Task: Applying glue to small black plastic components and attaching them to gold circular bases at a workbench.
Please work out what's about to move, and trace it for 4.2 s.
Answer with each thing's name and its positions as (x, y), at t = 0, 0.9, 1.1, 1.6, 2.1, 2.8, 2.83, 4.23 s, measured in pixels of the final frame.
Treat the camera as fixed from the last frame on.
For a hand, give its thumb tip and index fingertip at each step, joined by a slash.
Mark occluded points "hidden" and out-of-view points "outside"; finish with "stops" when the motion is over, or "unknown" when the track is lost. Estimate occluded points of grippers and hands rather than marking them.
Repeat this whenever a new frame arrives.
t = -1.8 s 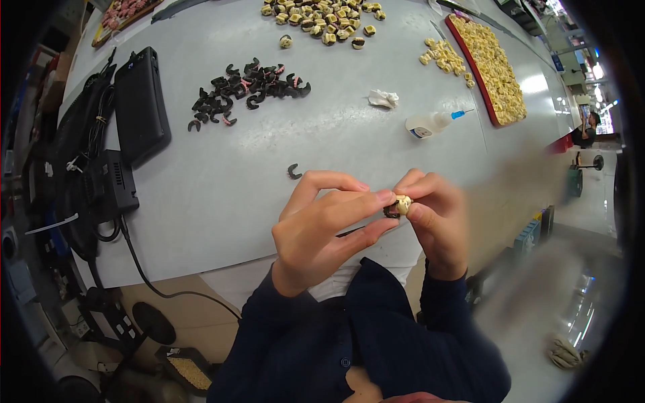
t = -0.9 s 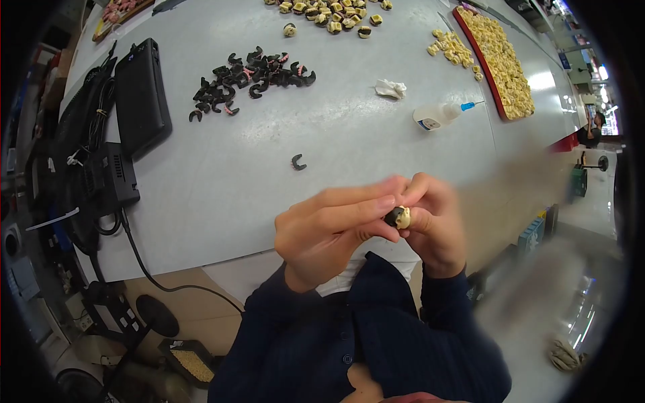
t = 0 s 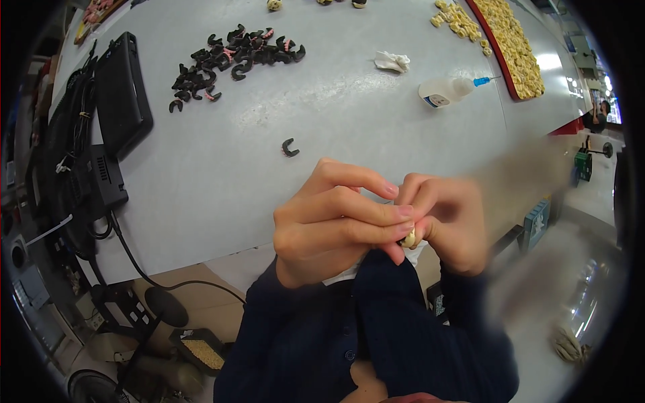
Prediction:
gold round base: (408, 238) (379, 82) (382, 48) stops
black C-shaped plastic piece: (390, 166) (378, 88) (379, 52) stops
gold round base: hidden hidden hidden (481, 44) (483, 63) (361, 200) (360, 200) (356, 223)
black C-shaped plastic piece: (289, 148) (289, 148) (289, 148) (296, 155) (314, 173) (338, 202) (339, 203) (343, 224)
left hand: (407, 246)/(404, 229) (294, 163)/(269, 122) (289, 163)/(275, 125) (294, 165)/(285, 126) (314, 181)/(300, 137) (341, 213)/(313, 166) (341, 214)/(315, 168) (336, 218)/(337, 205)
right hand: (401, 230)/(400, 227) (413, 125)/(412, 108) (478, 118)/(479, 106) (484, 51)/(490, 49) (484, 65)/(486, 60) (359, 204)/(365, 191) (359, 204)/(364, 192) (350, 226)/(341, 218)

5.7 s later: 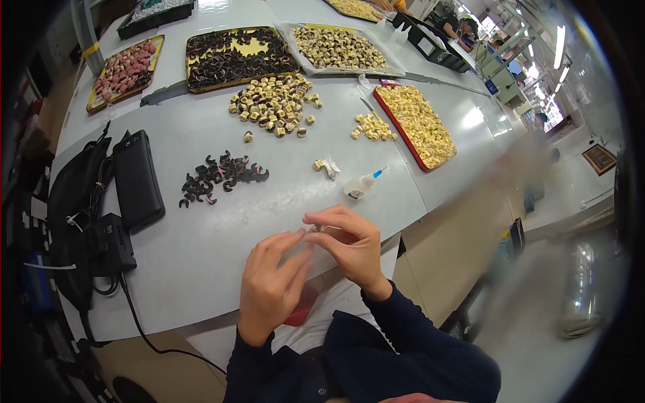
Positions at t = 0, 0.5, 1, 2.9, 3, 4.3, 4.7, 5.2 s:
clear glue bottle with blue needle tip: (360, 186) (360, 186) hidden (368, 192) (368, 192) (388, 182) (379, 185) (391, 201)
gold round base: (315, 229) (345, 223) hidden hidden hidden hidden hidden hidden
pile of black C-shaped plastic pieces: (221, 175) (221, 175) (221, 175) (221, 175) (221, 175) (201, 198) (212, 215) (199, 218)
black C-shaped plastic piece: hidden hidden hidden hidden hidden (263, 214) (263, 214) (283, 238)
left hand: (305, 265)/(307, 250) (307, 264)/(311, 248) (312, 262)/(313, 247) (312, 146)/(322, 127) (315, 154)/(325, 136) (219, 192)/(207, 167) (226, 220)/(220, 192) (285, 245)/(286, 225)
right hand: (313, 235)/(307, 215) (336, 222)/(329, 222) (313, 190)/(304, 168) (356, 201)/(362, 184) (355, 201)/(361, 184) (378, 189)/(375, 168) (374, 193)/(378, 173) (406, 195)/(391, 186)

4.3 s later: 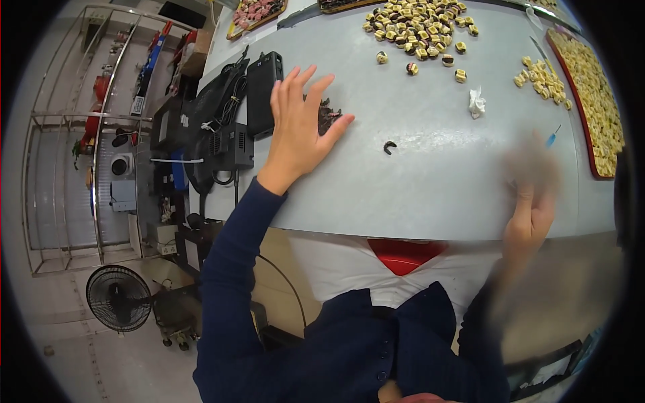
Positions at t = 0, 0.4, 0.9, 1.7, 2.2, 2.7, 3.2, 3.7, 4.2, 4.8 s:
clear glue bottle with blue needle tip: (539, 164) (528, 162) (533, 193) (452, 171) (447, 168) (456, 173) (447, 169) (483, 177) (483, 180) (401, 181)
pile of black C-shaped plastic pieces: (322, 117) (328, 135) (314, 136) stops
black C-shaped plastic piece: (389, 147) (389, 147) (401, 180) (402, 183) (401, 182) stops
black C-shaped plastic piece: hidden hidden (298, 165) (298, 165) (298, 165) (298, 165) (298, 165) (298, 165) (333, 196) (364, 199)
left hand: (345, 114)/(333, 86) (345, 143)/(340, 114) (400, 188)/(405, 167) (398, 197)/(398, 153) (396, 200)/(399, 157) (395, 200)/(398, 157) (395, 200)/(398, 158) (313, 175)/(298, 157) (324, 194)/(330, 177) (354, 206)/(359, 186)
right hand: (527, 167)/(533, 137) (522, 170)/(536, 145) (555, 195)/(546, 172) (459, 166)/(485, 173) (451, 160)/(482, 174) (455, 165)/(488, 170) (453, 163)/(480, 173) (503, 175)/(507, 164) (498, 172)/(501, 161) (414, 184)/(439, 164)

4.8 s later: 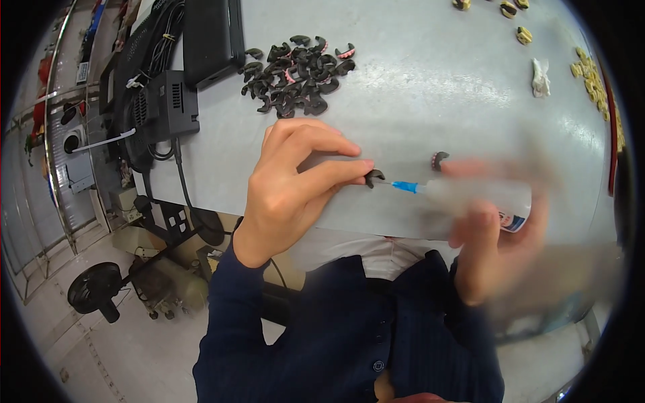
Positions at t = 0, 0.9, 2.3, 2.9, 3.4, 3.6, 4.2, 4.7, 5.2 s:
clear glue bottle with blue needle tip: (478, 198) (472, 204) (494, 204) (503, 203) (491, 212) (460, 223) (442, 219) (450, 221) (467, 217)
black C-shaped plastic piece: hidden hidden hidden (287, 109) (335, 183) (355, 197) stops
left hand: (355, 184)/(369, 158) (368, 202)/(384, 166) (363, 189)/(376, 159) (289, 121)/(274, 103) (321, 186)/(315, 159) (345, 201)/(342, 169) (352, 204)/(347, 171) stops
right hand: (489, 199)/(496, 150) (474, 199)/(489, 170) (496, 205)/(511, 172) (514, 200)/(526, 176) (487, 211)/(512, 181) (432, 230)/(482, 190) (415, 243)/(462, 190) (433, 229)/(467, 178) (450, 227)/(490, 162)

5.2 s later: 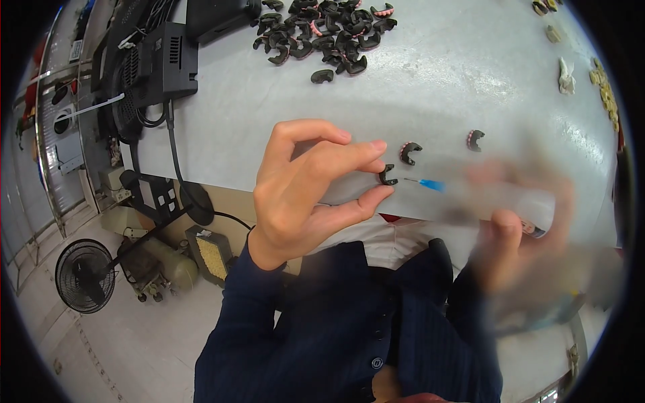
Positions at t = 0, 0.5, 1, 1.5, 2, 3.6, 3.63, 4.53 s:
clear glue bottle with blue needle tip: (504, 204) (524, 208) (523, 186) (495, 144) (495, 139) (513, 142) (513, 143) (574, 183)
black C-shaped plastic piece: (322, 76) (330, 81) (351, 128) (372, 124) stops
left hand: (370, 181)/(378, 142) (317, 88)/(319, 73) (337, 121)/(344, 97) (358, 142)/(349, 115) (364, 135)/(362, 105) (359, 133)/(346, 81) (354, 125)/(337, 76) (396, 82)/(411, 75)
right hand: (497, 212)/(523, 151) (520, 203)/(544, 173) (534, 181)/(537, 130) (504, 138)/(504, 106) (507, 131)/(502, 102) (526, 136)/(516, 107) (529, 138)/(518, 107) (589, 179)/(585, 157)

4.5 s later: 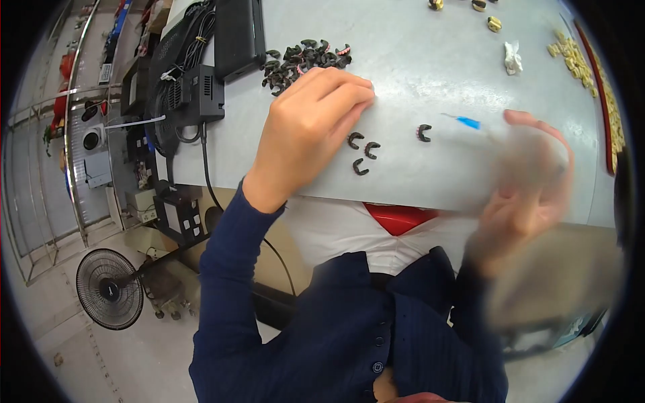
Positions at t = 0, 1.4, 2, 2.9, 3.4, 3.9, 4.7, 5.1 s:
clear glue bottle with blue needle tip: (526, 147) (533, 25) (525, 62) (497, 65) (502, 68) (505, 67) (527, 63) (518, 59)
left hand: (362, 103)/(369, 95) (404, 92)/(427, 72) (407, 96)/(433, 50) (406, 102)/(426, 53) (406, 101)/(429, 51) (405, 101)/(428, 51) (368, 80)/(375, 66) (380, 85)/(390, 69)
right hand: (536, 136)/(534, 121) (536, 7)/(523, 7) (539, 57)/(522, 39) (497, 53)/(488, 45) (498, 55)/(491, 47) (502, 53)/(493, 46) (529, 44)/(519, 43) (521, 42)/(511, 35)

